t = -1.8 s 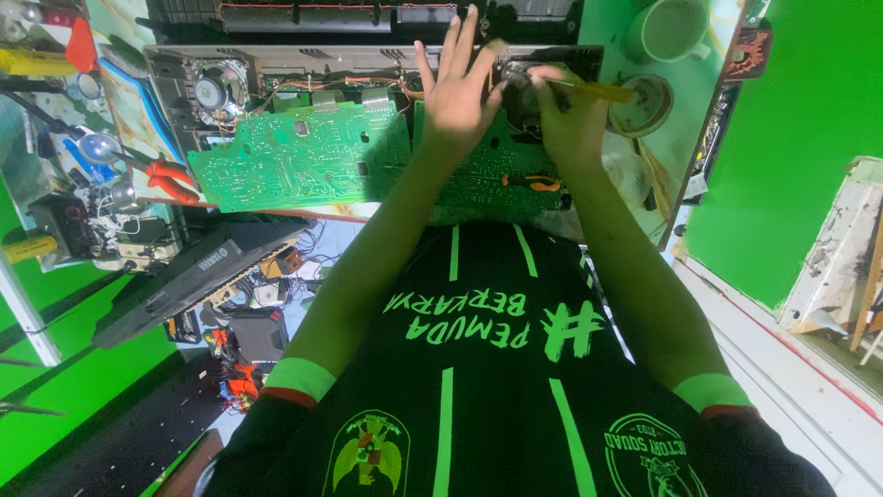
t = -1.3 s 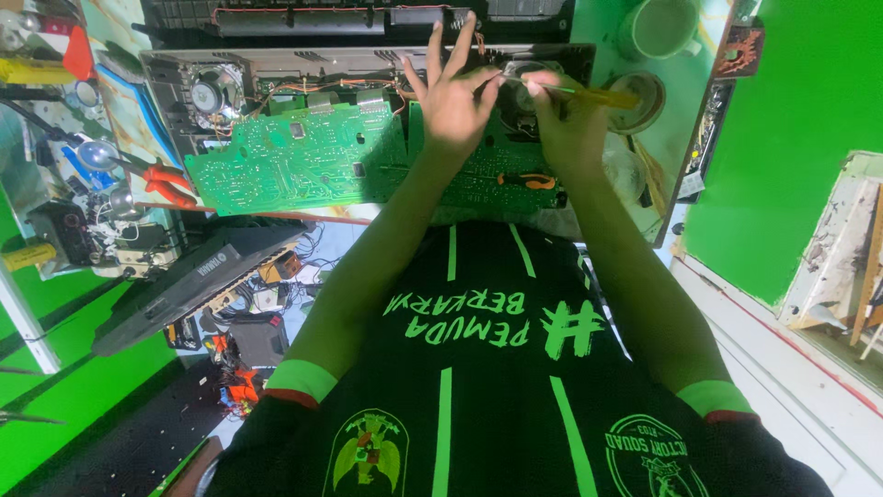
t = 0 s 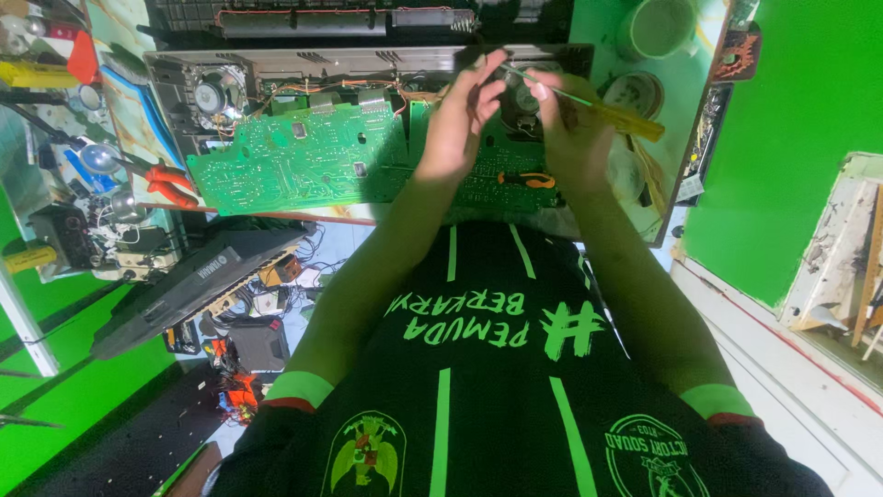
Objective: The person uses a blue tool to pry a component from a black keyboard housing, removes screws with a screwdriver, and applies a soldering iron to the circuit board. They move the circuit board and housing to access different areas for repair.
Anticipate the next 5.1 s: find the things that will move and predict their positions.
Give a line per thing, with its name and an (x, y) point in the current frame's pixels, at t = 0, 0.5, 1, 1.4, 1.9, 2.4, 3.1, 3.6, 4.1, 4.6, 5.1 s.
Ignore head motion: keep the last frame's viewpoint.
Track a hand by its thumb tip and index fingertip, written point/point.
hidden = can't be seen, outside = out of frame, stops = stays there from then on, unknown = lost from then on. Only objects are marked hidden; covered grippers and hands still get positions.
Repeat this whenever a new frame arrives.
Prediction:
yellow-handled screwdriver: (593, 106) (583, 124) (594, 118) (602, 115) (617, 114) (570, 92) (548, 90) (545, 78) (553, 81) (562, 79) (566, 89)
left hand: (477, 68)/(494, 54) (489, 68)/(521, 55) (496, 74)/(522, 53) (497, 70)/(523, 52) (494, 72)/(517, 57) (479, 91)/(493, 104) (476, 101)/(485, 92) (475, 97)/(480, 89) (466, 90)/(479, 89) (473, 91)/(482, 82) (467, 78)/(478, 72)
right hand: (540, 92)/(538, 77) (536, 101)/(534, 86) (541, 95)/(544, 84) (545, 92)/(546, 80) (553, 92)/(555, 82) (533, 87)/(531, 74) (520, 91)/(520, 88) (517, 84)/(518, 83) (523, 84)/(527, 83) (529, 84)/(532, 82) (531, 85)/(525, 88)

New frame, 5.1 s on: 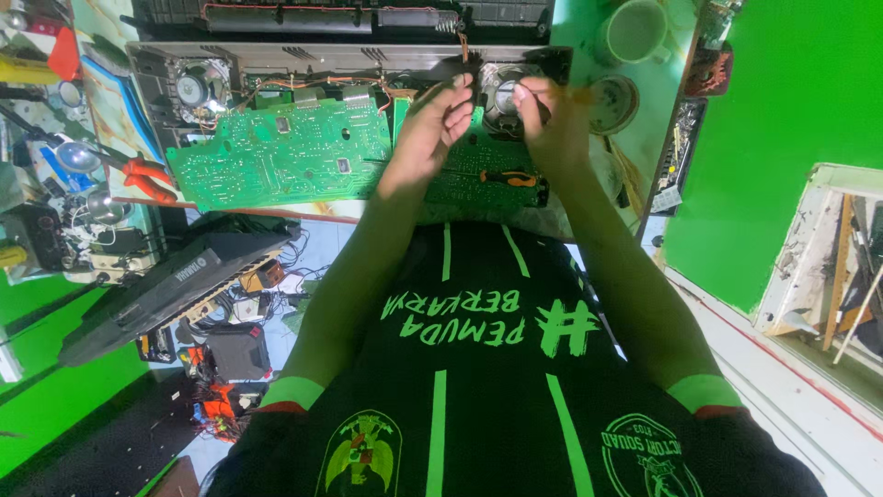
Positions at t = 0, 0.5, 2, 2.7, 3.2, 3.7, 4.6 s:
yellow-handled screwdriver: (555, 94) (553, 135) (577, 121) (587, 102) (585, 101) (557, 107) (548, 116)
left hand: (459, 82)/(469, 77) (457, 71)/(482, 61) (465, 73)/(485, 53) (462, 70)/(486, 51) (450, 92)/(453, 71) (471, 101)/(464, 80) (472, 105)/(467, 93)
right hand: (521, 89)/(515, 92) (514, 112)/(506, 95) (525, 99)/(519, 81) (539, 84)/(524, 68) (539, 88)/(537, 77) (520, 96)/(522, 86) (516, 99)/(517, 93)

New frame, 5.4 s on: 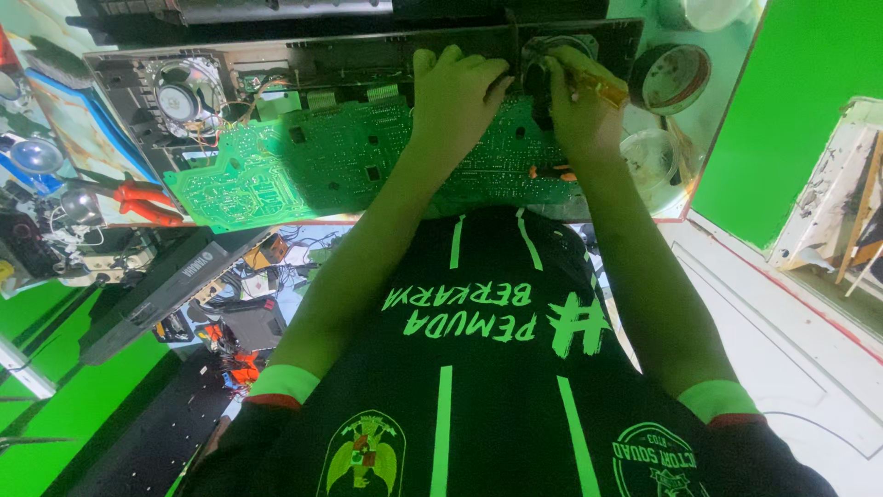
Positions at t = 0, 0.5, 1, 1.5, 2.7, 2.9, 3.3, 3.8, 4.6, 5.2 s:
yellow-handled screwdriver: (588, 81) (584, 65) (575, 41) (573, 39) hidden hidden hidden hidden hidden hidden
left hand: (506, 78)/(501, 69) (508, 79)/(503, 65) (500, 78)/(498, 52) (575, 69)/(583, 13) (543, 36)/(547, 23) (534, 32)/(540, 10) (524, 42)/(540, 23) (531, 59)/(540, 18) (518, 36)/(525, 4) (514, 44)/(516, 18)
right hand: (552, 69)/(555, 58) (553, 53)/(553, 46) (544, 36)/(547, 33) (549, 50)/(549, 37) (561, 37)/(547, 13) (536, 11)/(562, 4) (532, 31)/(529, 22) (522, 49)/(536, 23) (531, 39)/outside (546, 38)/(539, 2)

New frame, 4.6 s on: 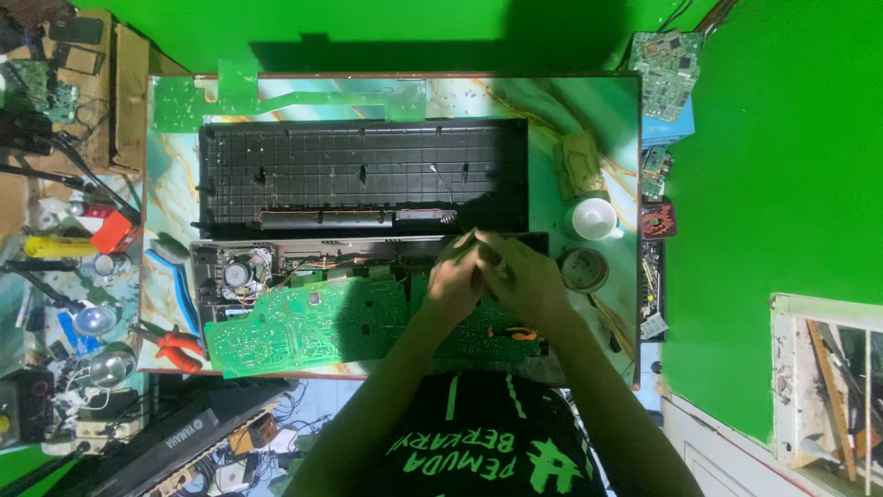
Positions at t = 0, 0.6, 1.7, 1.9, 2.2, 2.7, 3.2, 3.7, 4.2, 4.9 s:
left hand: (482, 262)/(485, 245) (482, 266)/(483, 251) (495, 250)/(501, 228) (504, 245)/(508, 222) (505, 250)/(516, 218) (515, 229)/(512, 212) (512, 224)/(512, 208) (506, 221)/(505, 209) (513, 226)/(509, 223) (511, 222)/(507, 206)
right hand: (483, 266)/(482, 242) (494, 265)/(486, 247) (500, 250)/(498, 229) (496, 246)/(500, 225) (511, 248)/(508, 229) (521, 229)/(522, 212) (528, 231)/(516, 209) (515, 227)/(507, 209) (521, 229)/(513, 216) (508, 219)/(512, 210)

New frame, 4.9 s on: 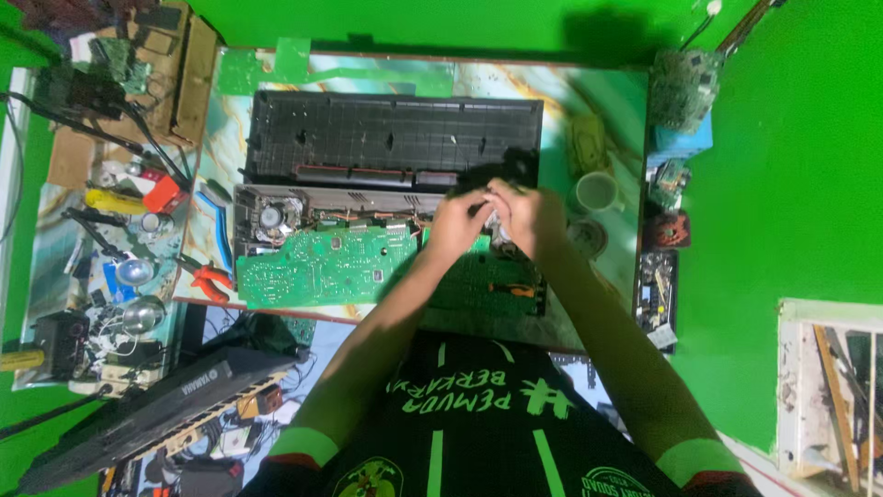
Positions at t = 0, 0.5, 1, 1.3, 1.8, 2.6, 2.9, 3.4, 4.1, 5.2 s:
yellow-handled screwdriver: hidden hidden hidden hidden hidden hidden hidden (471, 182) (467, 294) (451, 337)
left hand: (493, 205)/(491, 191) (492, 209)/(495, 200) (491, 209)/(494, 196) (494, 205)/(495, 201) (492, 204)/(494, 203) (492, 203)/(493, 199) (490, 206)/(491, 201) (482, 191)/(489, 181) (446, 285)/(444, 287) (436, 327)/(436, 311)
right hand: (486, 196)/(491, 188) (490, 208)/(487, 198) (486, 206)/(484, 188) (488, 198)/(491, 189) (487, 196)/(492, 187) (490, 202)/(495, 193) (493, 204)/(499, 195) (510, 217)/(520, 193) (530, 293)/(528, 308) (519, 324)/(523, 315)

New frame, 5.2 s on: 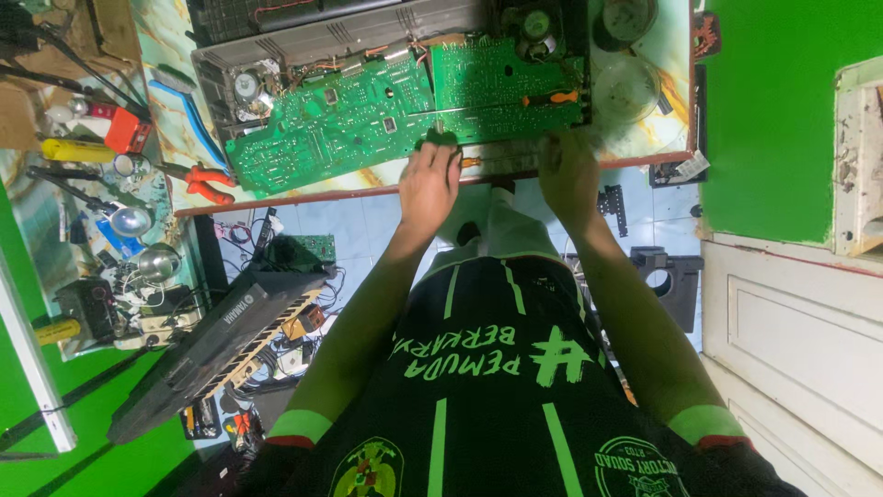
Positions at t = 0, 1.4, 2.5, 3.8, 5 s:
yellow-handled screwdriver: (476, 162) (495, 98) (495, 98) (495, 98) hidden
orange and black screwdriver: (531, 101) (475, 104) (535, 84) (553, 102) (543, 52)
left hand: (455, 164)/(451, 147) (482, 76)/(486, 48) (536, 113)/(515, 137) (533, 111)/(544, 114) (511, 32)/(510, 29)
right hand: (547, 142)/(550, 131) (531, 147)/(512, 130) (619, 95)/(620, 80) (549, 105)/(545, 93) (526, 66)/(539, 24)

